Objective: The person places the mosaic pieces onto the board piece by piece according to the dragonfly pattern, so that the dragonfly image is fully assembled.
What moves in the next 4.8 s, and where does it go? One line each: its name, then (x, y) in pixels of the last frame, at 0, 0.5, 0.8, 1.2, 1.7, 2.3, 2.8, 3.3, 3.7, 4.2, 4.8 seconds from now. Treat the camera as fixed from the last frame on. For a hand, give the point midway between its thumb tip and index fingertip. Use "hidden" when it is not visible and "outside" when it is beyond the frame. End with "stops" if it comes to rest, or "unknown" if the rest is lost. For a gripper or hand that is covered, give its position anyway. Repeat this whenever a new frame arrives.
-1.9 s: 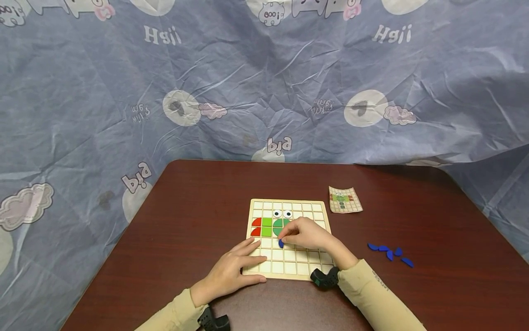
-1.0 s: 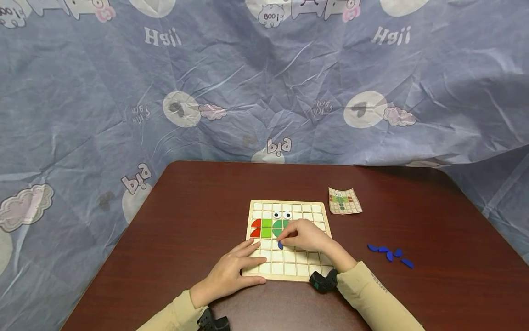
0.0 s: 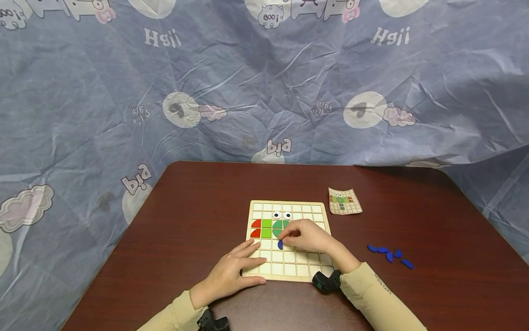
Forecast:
blue semicircle mosaic piece: (373, 248) (373, 248) (373, 248) (373, 248) (372, 248) (371, 249) (371, 247) (368, 244) (367, 240) (361, 236) (328, 238)
right hand: (287, 241) (311, 233) (331, 233) (356, 235) (373, 242) (380, 246) (377, 247) (374, 244) (374, 239) (365, 234) (334, 235)

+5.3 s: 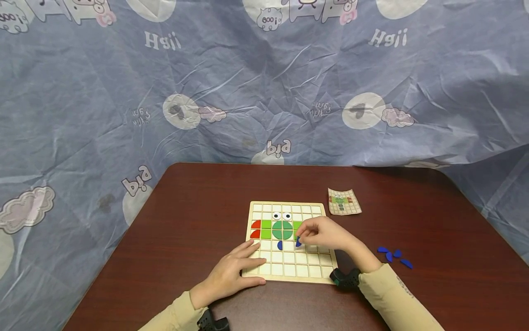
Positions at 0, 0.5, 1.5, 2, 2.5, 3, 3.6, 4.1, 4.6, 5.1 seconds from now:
blue semicircle mosaic piece: (298, 243) (288, 245) stops
right hand: (305, 240) (294, 243) (290, 244) (297, 240) (327, 236) (355, 236) (379, 239) (382, 246) stops

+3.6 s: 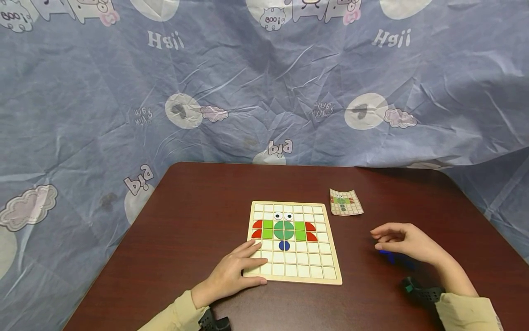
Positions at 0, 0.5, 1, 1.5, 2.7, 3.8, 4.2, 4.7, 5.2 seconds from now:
blue semicircle mosaic piece: (384, 252) (384, 252) (384, 250) (383, 247) (365, 233) (320, 233) (308, 239) (293, 249) (289, 255)
right hand: (382, 240) (384, 247) (386, 248) (388, 248) (370, 238) (322, 237) (310, 241) (301, 250) (295, 254)

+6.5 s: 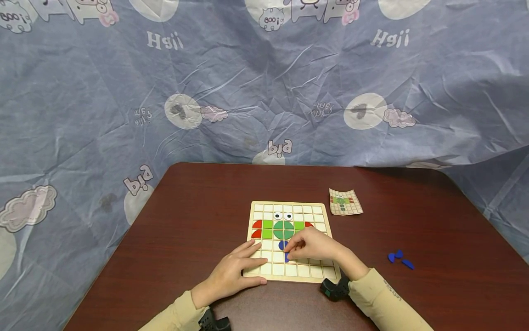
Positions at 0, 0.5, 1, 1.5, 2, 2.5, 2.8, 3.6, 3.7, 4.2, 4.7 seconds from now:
right hand: (292, 257) (293, 257) (304, 249) (334, 242) (365, 239) (391, 239) (398, 243) (401, 250) stops

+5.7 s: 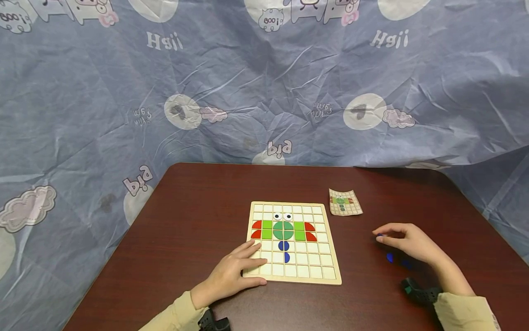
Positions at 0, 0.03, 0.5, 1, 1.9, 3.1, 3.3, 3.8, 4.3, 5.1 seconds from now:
blue semicircle mosaic piece: (379, 236) (379, 236) (356, 236) (326, 235) (288, 248) (282, 258) stops
right hand: (382, 236) (381, 236) (360, 236) (332, 235) (294, 247) (287, 255) (285, 255) (285, 256) (287, 255) (325, 245)

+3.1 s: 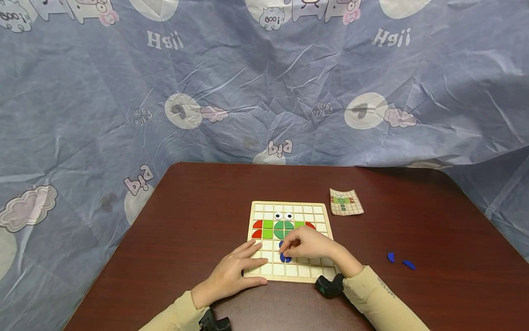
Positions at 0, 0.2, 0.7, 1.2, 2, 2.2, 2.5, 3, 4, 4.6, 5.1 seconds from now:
right hand: (287, 255) (286, 255) (286, 256) (288, 255) (326, 245) (335, 244) (350, 243) (374, 245) (395, 252) stops

